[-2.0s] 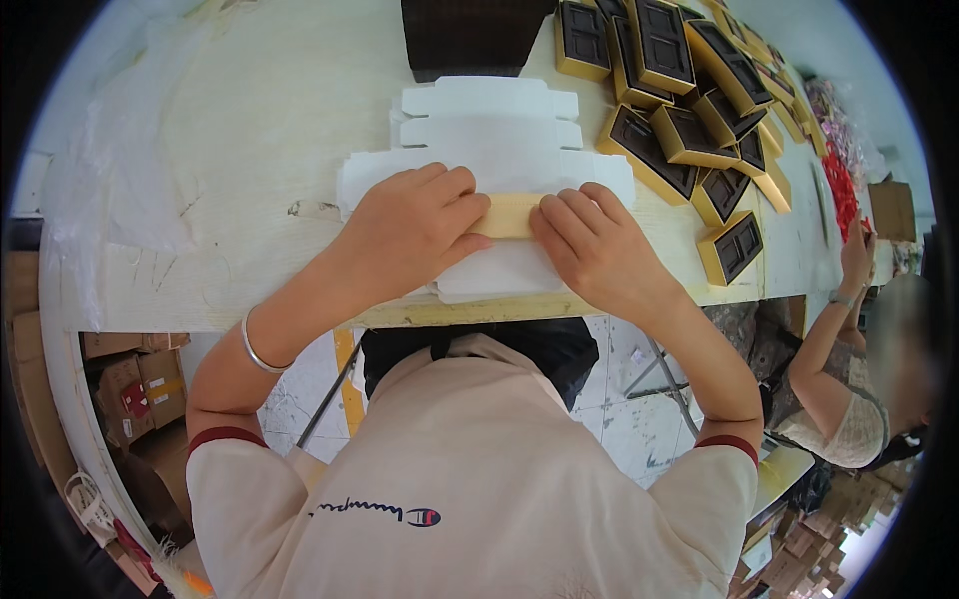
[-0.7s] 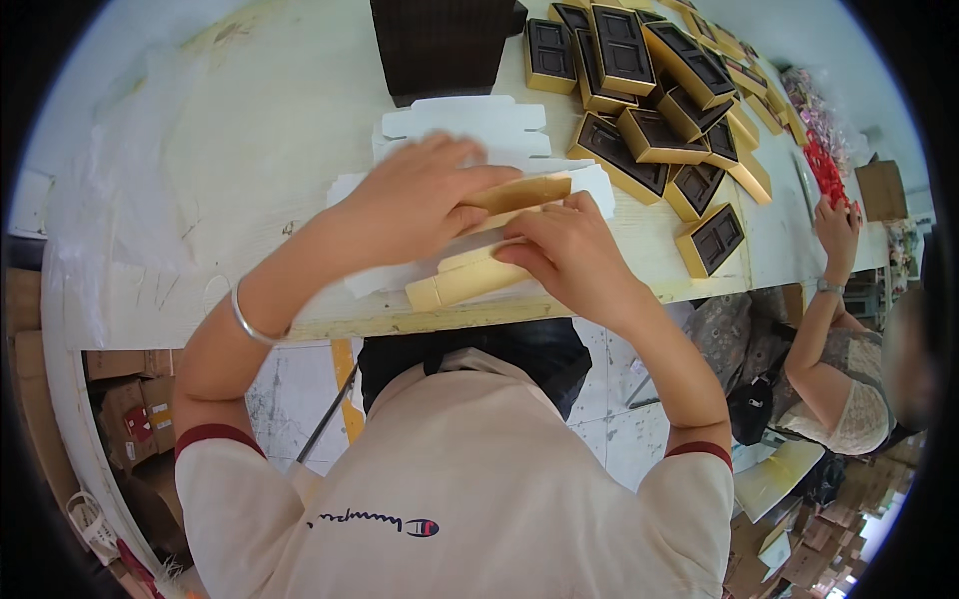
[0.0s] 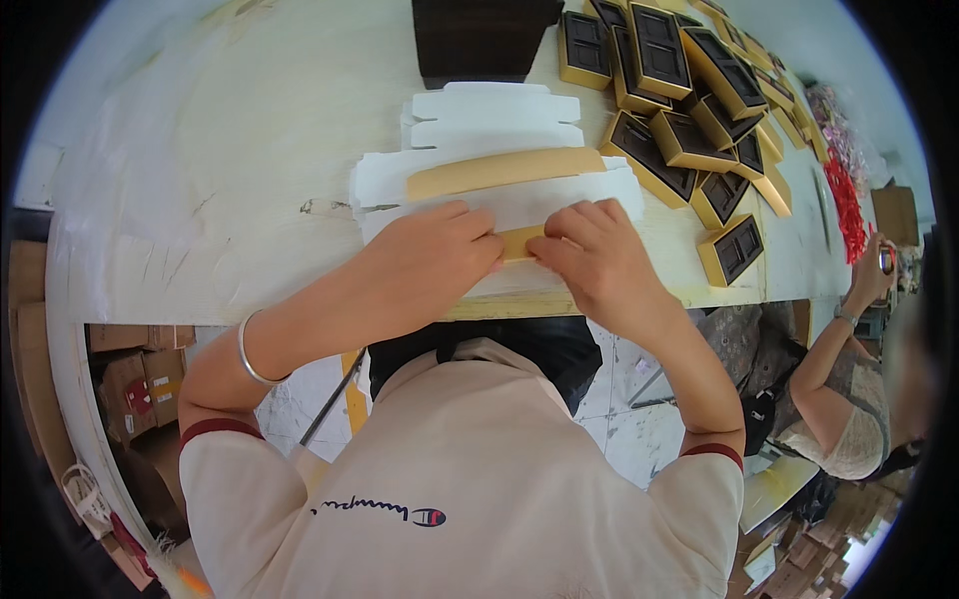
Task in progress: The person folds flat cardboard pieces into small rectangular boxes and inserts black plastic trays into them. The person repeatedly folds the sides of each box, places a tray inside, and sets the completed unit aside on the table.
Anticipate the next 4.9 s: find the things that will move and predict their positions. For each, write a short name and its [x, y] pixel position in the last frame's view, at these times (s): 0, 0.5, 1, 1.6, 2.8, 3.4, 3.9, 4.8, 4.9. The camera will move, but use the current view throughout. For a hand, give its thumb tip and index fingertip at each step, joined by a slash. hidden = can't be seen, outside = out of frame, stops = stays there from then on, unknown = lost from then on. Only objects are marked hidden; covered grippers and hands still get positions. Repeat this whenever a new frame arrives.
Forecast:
left hand: [482, 275]/[487, 253] [449, 183]/[474, 153] [442, 300]/[481, 234] [470, 260]/[479, 252] [494, 259]/[495, 253] [502, 282]/[496, 277] [501, 256]/[497, 247] [481, 274]/[479, 255] [483, 278]/[477, 258]
right hand: [552, 265]/[540, 249] [540, 232]/[532, 225] [554, 266]/[532, 248] [520, 291]/[531, 256] [559, 293]/[541, 248] [529, 354]/[527, 318] [518, 259]/[538, 233] [523, 265]/[516, 245] [518, 266]/[512, 243]

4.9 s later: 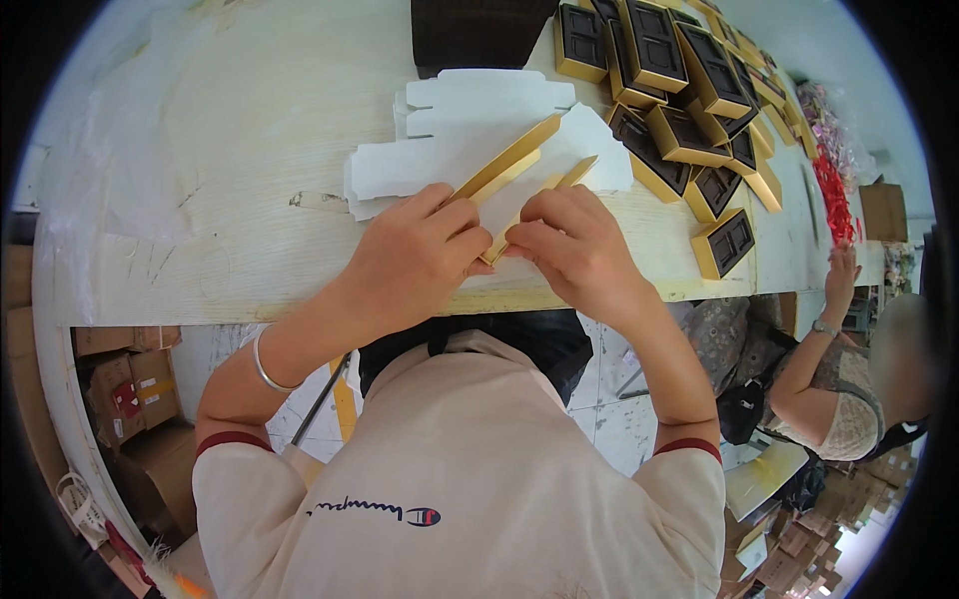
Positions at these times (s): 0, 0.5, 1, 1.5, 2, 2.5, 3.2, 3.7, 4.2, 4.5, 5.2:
gold and white cardboard box: [517, 192] [518, 204] [496, 199] [495, 172] [490, 179] [491, 175] [489, 193] [501, 189] [495, 189] [495, 195] [510, 216]
black plastic tray: hidden hidden hidden hidden hidden hidden hidden hidden outside outside [548, 221]
left hand: [479, 272]/[474, 252] [442, 210]/[451, 191] [453, 278]/[462, 240] [502, 250]/[499, 240] [494, 248]/[492, 229] [484, 256]/[479, 243] [476, 258]/[473, 189] [474, 248]/[481, 176] [446, 238]/[456, 141] [448, 240]/[450, 142] [464, 240]/[508, 162]
right hand: [515, 259]/[510, 236] [558, 274]/[582, 232] [557, 280]/[544, 247] [529, 273]/[529, 231] [515, 251]/[536, 225] [516, 257]/[514, 241] [527, 153]/[545, 151] [551, 167]/[546, 133] outside outside [581, 176]/[589, 202]

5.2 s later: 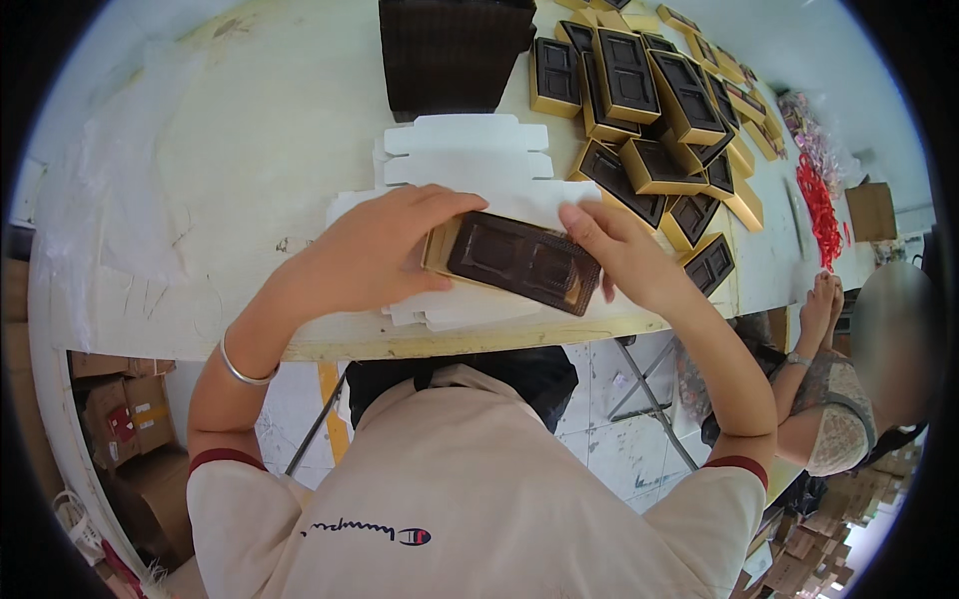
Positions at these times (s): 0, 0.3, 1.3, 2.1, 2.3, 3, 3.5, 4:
gold and white cardboard box: [487, 258] [493, 268] [480, 255] [690, 2] [688, 49] hidden hidden hidden
black plastic tray: [524, 261] [508, 256] [484, 248] outside [689, 42] hidden hidden hidden
gold and white cardboard box: [468, 180] [468, 180] [468, 180] [468, 180] [468, 180] [470, 223] [469, 207] [466, 202]
left hand: [441, 285]/[481, 209] [444, 289]/[483, 205] [457, 292]/[499, 218] outside/[402, 525] unknown
right hand: [552, 220]/[564, 242] [575, 315]/[565, 263] [526, 305]/[532, 286] [717, 30]/[724, 11] [704, 26]/[726, 9] [527, 317]/[522, 252] [544, 247]/[541, 229] [529, 261]/[524, 246]

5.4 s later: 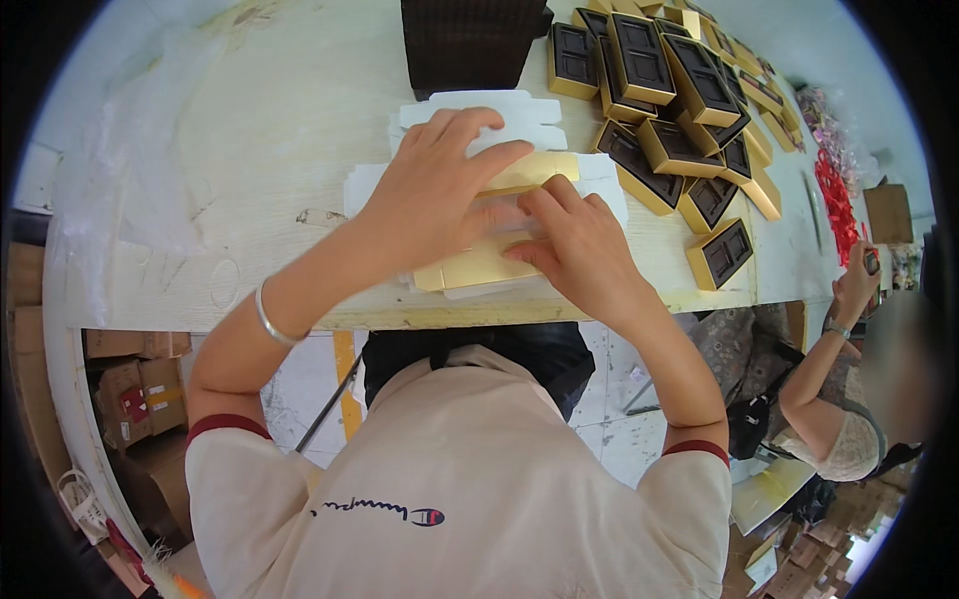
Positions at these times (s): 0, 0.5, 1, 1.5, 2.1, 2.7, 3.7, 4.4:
gold and white cardboard box: [494, 222] [489, 210] [493, 199] [491, 193] [488, 190] [489, 205] [490, 187] [485, 176]
left hand: [498, 200]/[522, 156] [466, 300]/[477, 255] [471, 268]/[480, 241] [472, 264]/[476, 248] [454, 240]/[464, 225] [443, 226]/[488, 182] [488, 253]/[476, 245] [489, 227]/[483, 212]
right hand: [518, 252]/[526, 219] [535, 286]/[525, 248] [543, 256]/[530, 235] [533, 254]/[520, 238] [509, 244]/[505, 240] [528, 267]/[506, 249] [546, 291]/[537, 215] [497, 252]/[502, 218]

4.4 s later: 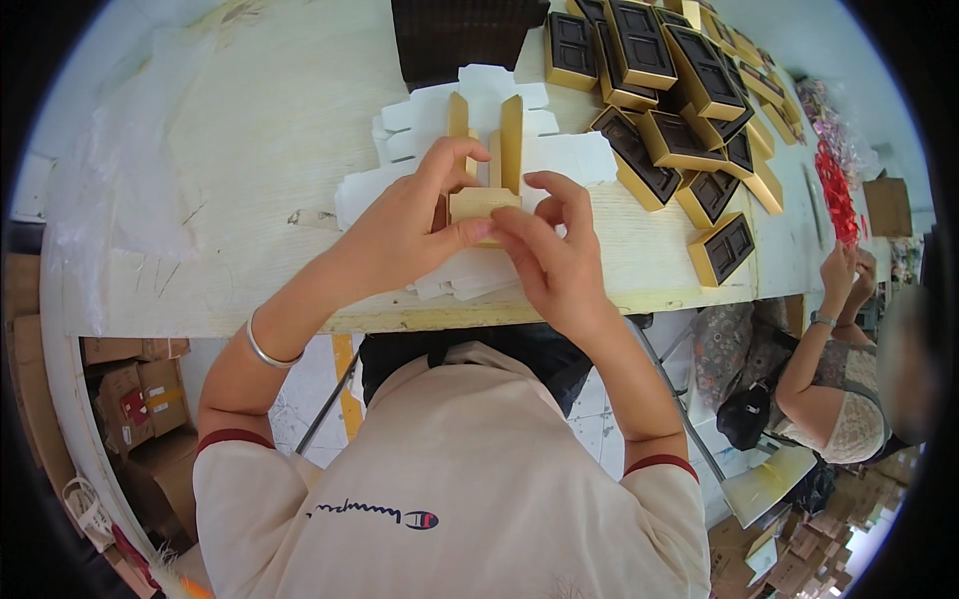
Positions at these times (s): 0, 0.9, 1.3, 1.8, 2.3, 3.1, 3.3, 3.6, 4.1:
gold and white cardboard box: [484, 172] [499, 175] [483, 210] [473, 187] [473, 195] [477, 185] [474, 188] [486, 191] [489, 222]
left hand: [489, 225]/[483, 210] [459, 255]/[479, 208] [453, 283]/[455, 247] [480, 264]/[470, 257] [471, 277]/[465, 264] [479, 260]/[474, 237] [472, 269]/[465, 260] [457, 273]/[450, 255] [450, 282]/[459, 206]
right hand: [497, 250]/[503, 216] [529, 269]/[529, 242] [544, 264]/[518, 240] [521, 284]/[508, 234] [501, 324]/[499, 286] [507, 258]/[509, 239] [494, 272]/[500, 261] [488, 279]/[492, 265] outside

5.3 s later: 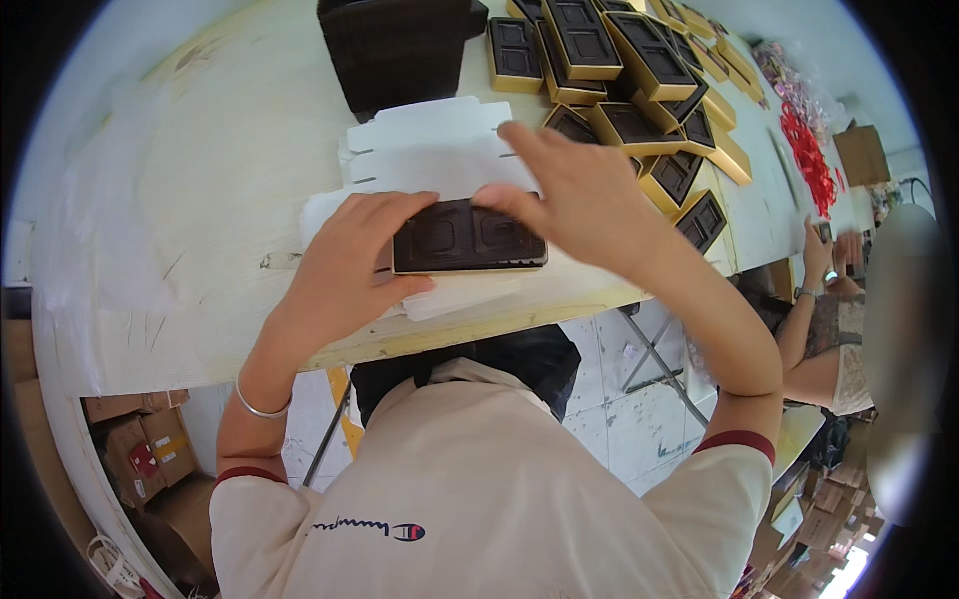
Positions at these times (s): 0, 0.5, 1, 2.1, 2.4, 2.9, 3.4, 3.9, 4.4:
gold and white cardboard box: [468, 247] [460, 265] [455, 263] hidden hidden hidden hidden [608, 2] [608, 2]
black plastic tray: [469, 235] [460, 258] [457, 256] hidden hidden hidden hidden outside outside
gold and white cardboard box blank: [435, 165] [435, 165] [435, 165] [435, 165] [443, 206] [441, 199] [433, 201] [425, 184] [365, 255]
left hand: [419, 288]/[430, 200] [469, 312]/[474, 207] [470, 279]/[458, 199] [379, 336]/[370, 276] [421, 324]/[415, 269] [406, 273]/[414, 246] [419, 256]/[418, 229] [407, 207]/[399, 197] [349, 264]/[342, 246]
right hand: [485, 201]/[520, 155] [531, 284]/[505, 232] [506, 345]/[506, 248] outside [505, 301]/[500, 246] [513, 251]/[506, 231] [487, 249]/[477, 227] [459, 211]/[472, 208] [437, 386]/[411, 364]

